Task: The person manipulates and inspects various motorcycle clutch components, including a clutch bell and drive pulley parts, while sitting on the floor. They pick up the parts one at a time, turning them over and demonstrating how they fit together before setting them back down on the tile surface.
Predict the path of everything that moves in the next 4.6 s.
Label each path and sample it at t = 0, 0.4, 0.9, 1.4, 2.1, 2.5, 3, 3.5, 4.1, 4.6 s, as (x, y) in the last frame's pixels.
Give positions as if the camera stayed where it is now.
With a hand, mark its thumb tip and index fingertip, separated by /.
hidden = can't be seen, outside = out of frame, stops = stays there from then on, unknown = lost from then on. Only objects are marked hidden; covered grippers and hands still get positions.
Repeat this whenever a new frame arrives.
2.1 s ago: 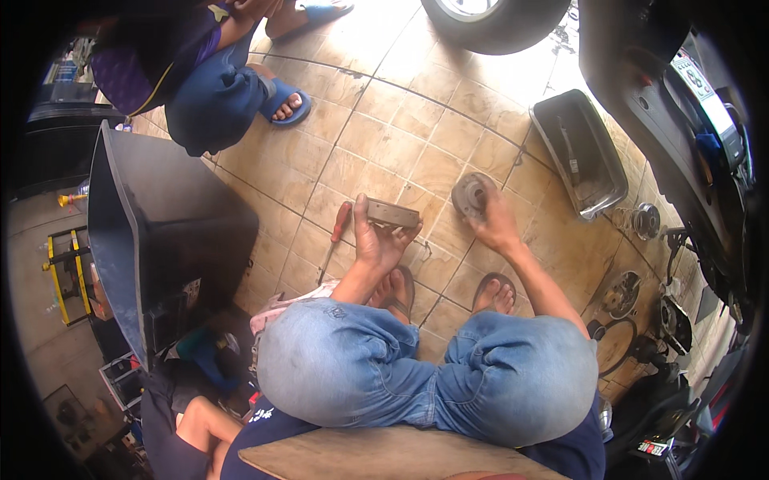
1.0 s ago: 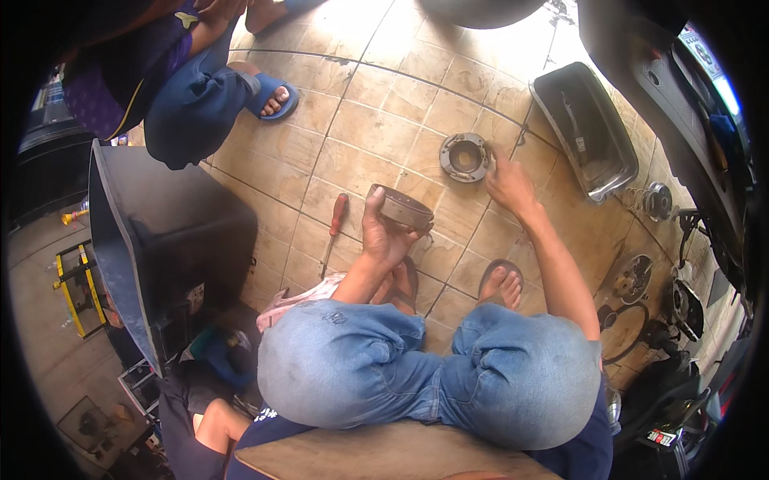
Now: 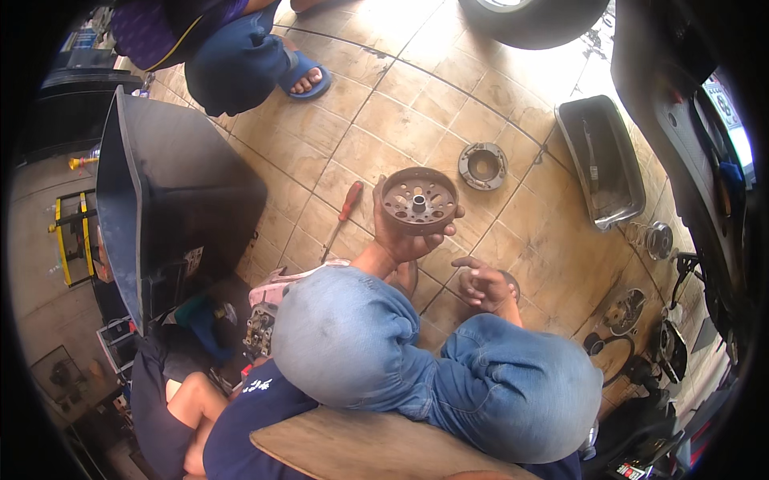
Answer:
left hand: (382, 175)/(446, 180) (378, 175)/(451, 182) (385, 174)/(447, 183) (393, 177)/(447, 183) (392, 178)/(454, 200) (385, 180)/(446, 192) (392, 185)/(444, 185) (388, 187)/(436, 188) (386, 185)/(440, 187) (387, 182)/(433, 179)
right hand: (475, 270)/(457, 263) (482, 262)/(460, 254) (481, 260)/(459, 255) (481, 260)/(459, 255) (478, 239)/(461, 205) (503, 197)/(506, 182) (465, 263)/(466, 260) (466, 258)/(467, 254) (467, 260)/(466, 244) (456, 242)/(443, 209)

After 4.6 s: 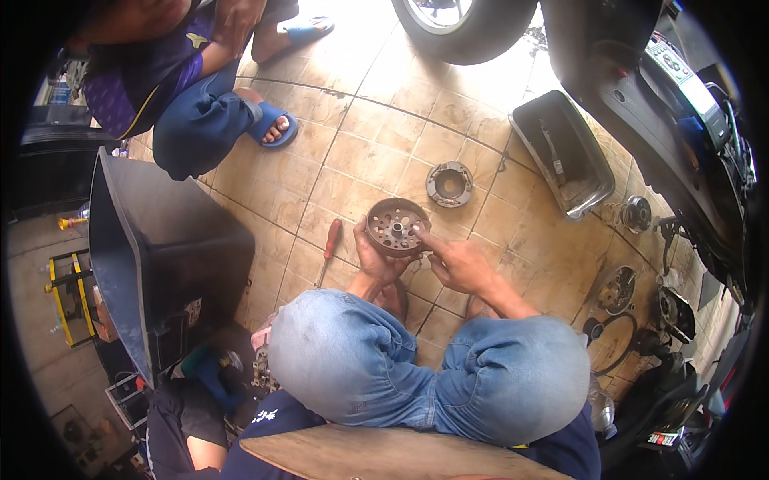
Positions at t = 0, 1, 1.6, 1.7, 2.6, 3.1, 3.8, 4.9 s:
clutch shoe assembly: (449, 184) (449, 187) (465, 188) (470, 189) (481, 183) (477, 179) (454, 184) (458, 191)
left hand: (361, 217)/(403, 207) (413, 250)/(395, 198) (417, 248)/(395, 200) (415, 249)/(395, 200) (414, 251)/(396, 202) (421, 248)/(401, 202) (450, 227)/(434, 171) (445, 225)/(431, 206)
right hand: (434, 262)/(417, 233) (437, 205)/(454, 156) (525, 178)/(445, 161) (531, 174)/(444, 162) (541, 164)/(454, 159) (493, 214)/(474, 144) (455, 221)/(472, 151) (461, 213)/(469, 194)

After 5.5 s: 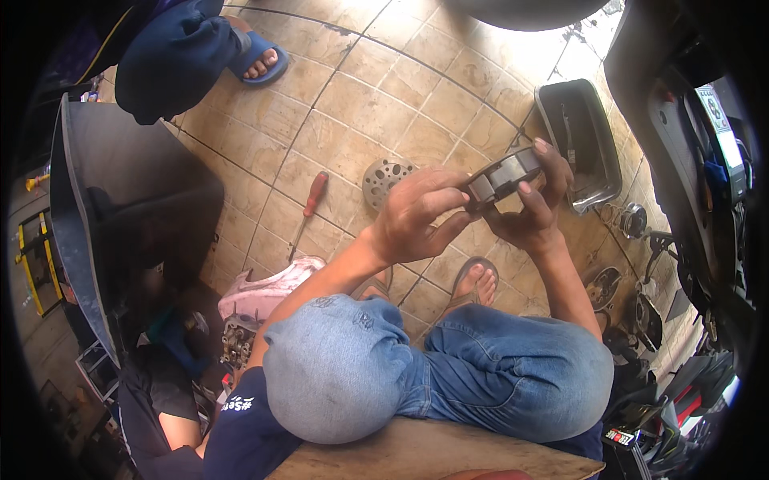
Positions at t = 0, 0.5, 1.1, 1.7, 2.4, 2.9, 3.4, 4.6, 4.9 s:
clutch shoe assembly: (503, 180) (500, 193) (501, 222) (517, 219) (507, 222) (498, 219) (479, 197) (466, 153) (453, 141)
left hand: (473, 214)/(466, 191) (503, 249)/(517, 184) (488, 225)/(488, 171) (472, 190)/(478, 176) (468, 187)/(472, 188) (465, 186)/(469, 186) (466, 192)/(469, 163) (416, 182)/(408, 169) (395, 195)/(391, 183)
right hand: (483, 190)/(518, 179) (498, 247)/(490, 136) (547, 262)/(484, 199) (558, 202)/(489, 179) (547, 189)/(482, 188) (535, 207)/(480, 195) (473, 240)/(480, 148) (470, 180)/(476, 126) (454, 161)/(453, 116)

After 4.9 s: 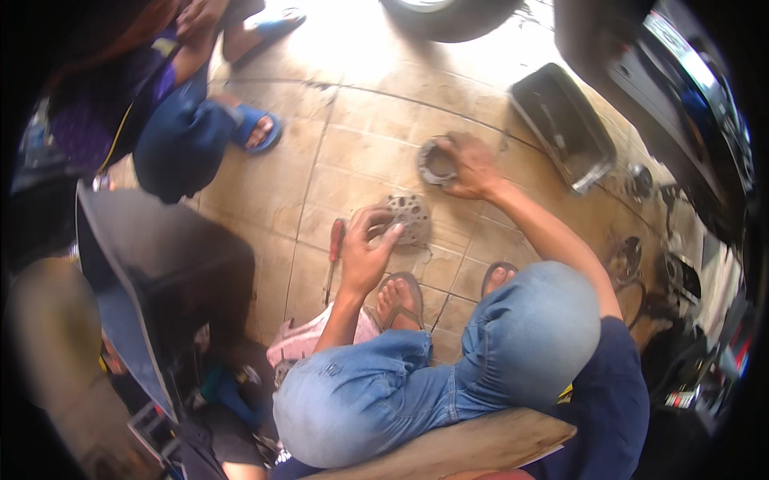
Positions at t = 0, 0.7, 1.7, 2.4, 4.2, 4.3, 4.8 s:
brown driven pulley with shaft: hidden (568, 328) (568, 328) (568, 328) (459, 182) (456, 189) (457, 189)
left hand: (399, 228)/(393, 218) (323, 268)/(346, 216) (195, 347)/(221, 301) (367, 269)/(374, 238) (448, 214)/(405, 159) (451, 218)/(412, 156) (406, 179)/(427, 173)
right hand: (449, 180)/(434, 139) (462, 264)/(478, 226) (555, 239)/(555, 233) (649, 198)/(666, 202) (484, 244)/(464, 105) (469, 251)/(441, 130) (440, 223)/(436, 143)

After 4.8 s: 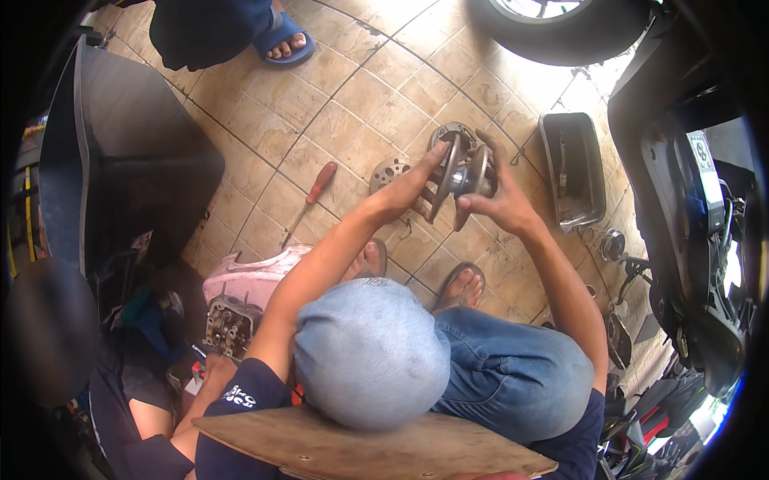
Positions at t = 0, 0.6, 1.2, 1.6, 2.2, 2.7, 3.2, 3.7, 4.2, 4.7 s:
brown driven pulley with shaft: (459, 182) (487, 167) (472, 175) (473, 178) (472, 173) (457, 164) (468, 164) stops
left hand: (442, 150)/(450, 154) (485, 238)/(476, 174) (482, 220)/(456, 174) (473, 226)/(453, 181) (459, 205)/(448, 194) (428, 179)/(431, 185) (451, 195)/(447, 154) (460, 208)/(458, 171) (469, 208)/(475, 172) (476, 191)/(450, 141)
right hand: (456, 204)/(478, 132) (520, 146)/(489, 148) (486, 145)/(477, 159) (488, 146)/(475, 161) (488, 145)/(478, 158) (494, 152)/(485, 155) (502, 163)/(498, 154) (502, 166)/(497, 157) (504, 167)/(497, 162) (499, 169)/(492, 170)

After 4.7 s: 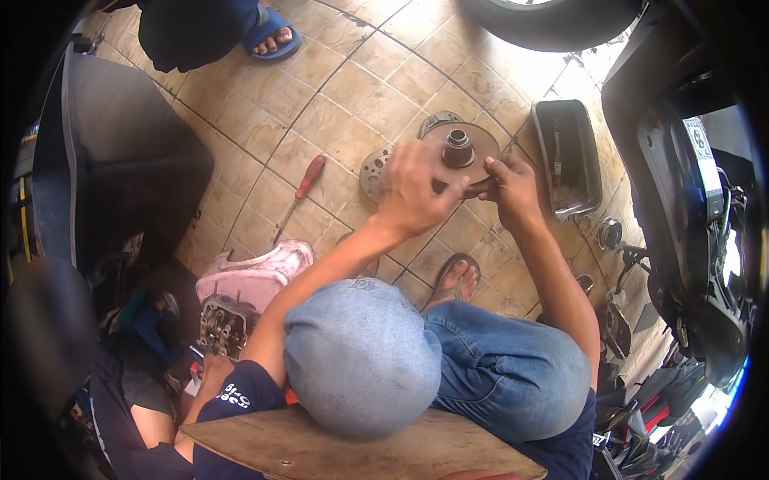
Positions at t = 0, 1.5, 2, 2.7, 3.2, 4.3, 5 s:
brown driven pulley with shaft: (459, 157) (465, 145) (478, 86) (481, 95) stops
silver variator pulley: hidden hidden hidden (611, 233) (611, 233) (626, 257) (560, 203)
left hand: (465, 180)/(437, 130) (423, 145)/(421, 145) (359, 178)/(338, 150) (375, 188)/(373, 148) (382, 183)/(382, 148) (415, 199)/(404, 162) (472, 250)/(475, 145)
right hand: (489, 157)/(482, 158) (497, 148)/(488, 149) (495, 97)/(495, 95) (490, 167)/(487, 165) (596, 252)/(604, 258) (606, 256)/(633, 257) (521, 241)/(548, 144)

